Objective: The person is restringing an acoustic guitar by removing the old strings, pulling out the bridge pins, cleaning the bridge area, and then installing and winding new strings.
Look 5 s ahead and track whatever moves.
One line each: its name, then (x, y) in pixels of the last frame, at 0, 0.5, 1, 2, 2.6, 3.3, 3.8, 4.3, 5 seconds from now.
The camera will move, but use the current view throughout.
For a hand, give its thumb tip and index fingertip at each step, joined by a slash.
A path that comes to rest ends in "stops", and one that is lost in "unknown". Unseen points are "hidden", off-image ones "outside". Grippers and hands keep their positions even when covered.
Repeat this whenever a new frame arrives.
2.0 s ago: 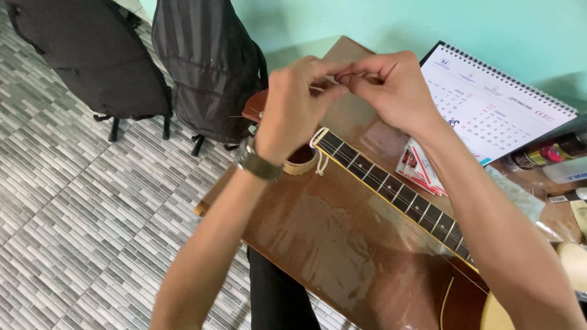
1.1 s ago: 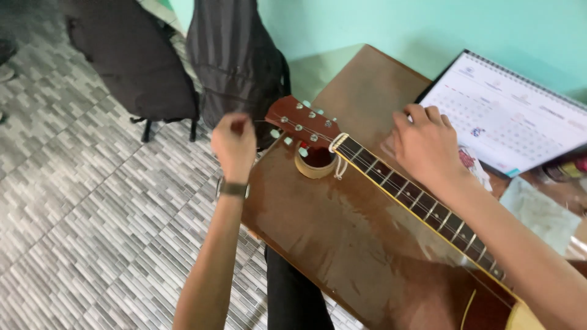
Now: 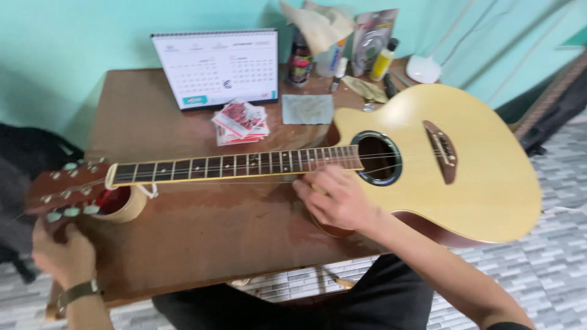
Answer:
metal guitar string: (248, 168) (248, 168) (248, 168) (248, 168) (265, 162) (244, 165) (239, 160) (244, 161) (199, 165)
left hand: (68, 232)/(49, 211) (71, 232)/(56, 209) (71, 232)/(57, 216) (64, 216)/(54, 217) (43, 223)/(45, 221) (51, 228)/(51, 223) (41, 212)/(60, 215) (55, 212)/(58, 218) (60, 209)/(60, 212)
right hand: (300, 193)/(298, 187) (380, 130)/(384, 142) (200, 27)/(218, 49) (201, 131)/(194, 120) (315, 163)/(315, 159) (234, 172)/(243, 173) (234, 173)/(240, 175) (236, 164)/(242, 161) (114, 173)/(120, 170)

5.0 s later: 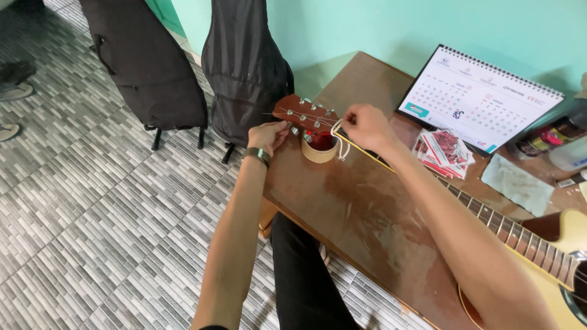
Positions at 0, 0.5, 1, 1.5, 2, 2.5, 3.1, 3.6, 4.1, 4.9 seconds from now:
metal guitar string: (385, 158) (340, 133) (341, 134) (344, 135) (344, 134) (343, 136) (346, 141) (347, 143) (337, 143) (340, 144)
left hand: (287, 121)/(282, 123) (279, 116)/(281, 124) (281, 114)/(288, 127) (289, 123)/(283, 127) (286, 125)/(279, 126) (293, 111)/(289, 108) (287, 113)/(285, 110) (279, 109)/(280, 107) (276, 121)/(276, 118) (281, 112)/(279, 111)
right hand: (342, 122)/(344, 123) (294, 106)/(294, 108) (293, 104)/(290, 104) (295, 99)/(295, 101) (293, 96)/(294, 101) (292, 93)/(295, 98) (291, 96)/(295, 100) (293, 107)/(298, 107) (288, 113)/(281, 113) (279, 106)/(278, 108)

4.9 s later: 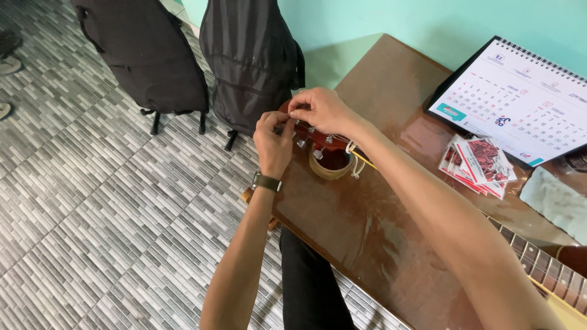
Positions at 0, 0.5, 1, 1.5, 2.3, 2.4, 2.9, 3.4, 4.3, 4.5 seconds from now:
metal guitar string: (358, 150) (374, 139) (392, 137) hidden hidden hidden hidden hidden hidden hidden
metal guitar string: hidden (398, 178) (398, 178) (384, 168) (380, 219) stops
left hand: (292, 118)/(291, 117) (295, 93)/(293, 90) (319, 93)/(316, 83) (296, 140)/(295, 134) (300, 131)/(299, 128) (298, 131)/(297, 128) (300, 146)/(299, 144) (337, 145)/(322, 141) (321, 132)/(321, 132) (327, 135)/(328, 133)
right hand: (291, 115)/(290, 116) (322, 90)/(319, 94) (363, 90)/(365, 97) (324, 120)/(323, 120) (313, 137)/(312, 135) (312, 135)/(311, 134) (313, 131)/(313, 132) (314, 132)/(316, 135) (331, 133)/(329, 134) (330, 130)/(328, 130)

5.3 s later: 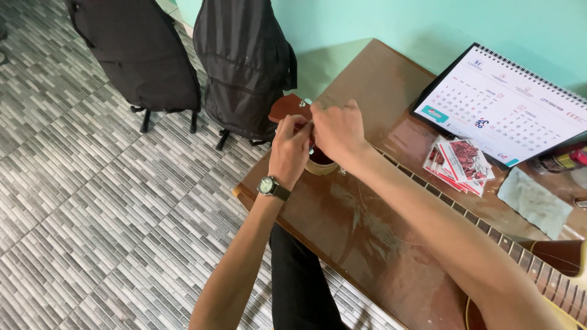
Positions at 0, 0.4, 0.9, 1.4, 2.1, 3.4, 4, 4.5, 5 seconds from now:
metal guitar string: (369, 213) (366, 213) (367, 214) (366, 211) (365, 209) (405, 138) hidden hidden hidden
left hand: (306, 129)/(311, 125) (302, 128)/(300, 115) (301, 125)/(305, 120) (291, 121)/(292, 119) (295, 130)/(296, 127) (320, 130)/(328, 121) (316, 128)/(313, 127) (316, 135)/(313, 137) (319, 138)/(316, 120)
right hand: (319, 128)/(320, 122) (313, 124)/(318, 123) (312, 130)/(311, 128) (311, 123)/(304, 122) (313, 119)/(315, 126) (346, 103)/(347, 102) (328, 137)/(322, 129) (337, 127)/(330, 127) (329, 129)/(331, 125)

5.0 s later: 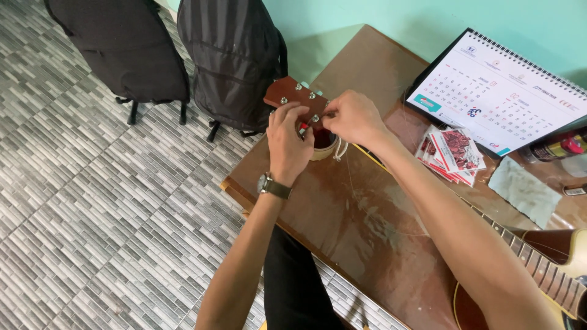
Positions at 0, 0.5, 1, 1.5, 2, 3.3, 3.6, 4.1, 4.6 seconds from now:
left hand: (310, 130)/(306, 111) (310, 120)/(314, 115) (307, 120)/(315, 114) (314, 123)/(316, 117) (311, 126)/(317, 125) (303, 125)/(303, 124) (304, 127)/(304, 126) (306, 125)/(313, 120) (310, 124)/(319, 122)
right hand: (320, 121)/(322, 117) (318, 113)/(316, 110) (313, 111)/(314, 115) (326, 124)/(333, 123) (325, 134)/(321, 133) (323, 121)/(319, 117) (312, 117)/(312, 113) (317, 118)/(320, 125) (314, 123)/(321, 130)

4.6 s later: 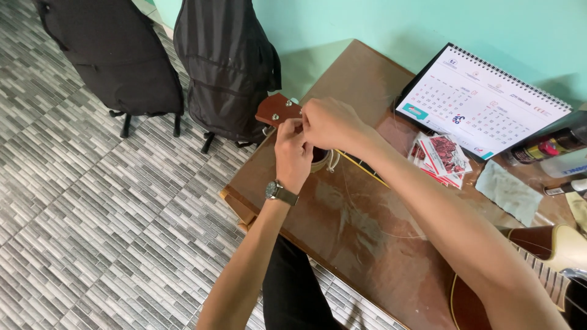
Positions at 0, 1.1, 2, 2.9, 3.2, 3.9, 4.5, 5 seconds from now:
metal guitar string: (369, 225) (367, 226) (368, 223) (364, 224) (363, 225) (361, 223) (371, 198) (426, 200)
left hand: (306, 131)/(314, 129) (312, 140)/(304, 123) (295, 150)/(293, 152) (293, 144)/(291, 150) (299, 141)/(295, 138) (304, 140)/(299, 137) (316, 115)/(314, 114) (376, 111)/(363, 122)
right hand: (310, 130)/(317, 137) (303, 130)/(292, 124) (309, 131)/(309, 129) (308, 133)/(304, 131) (308, 132)/(305, 129) (321, 115)/(319, 114) (353, 102)/(351, 101) (403, 183)/(397, 190)

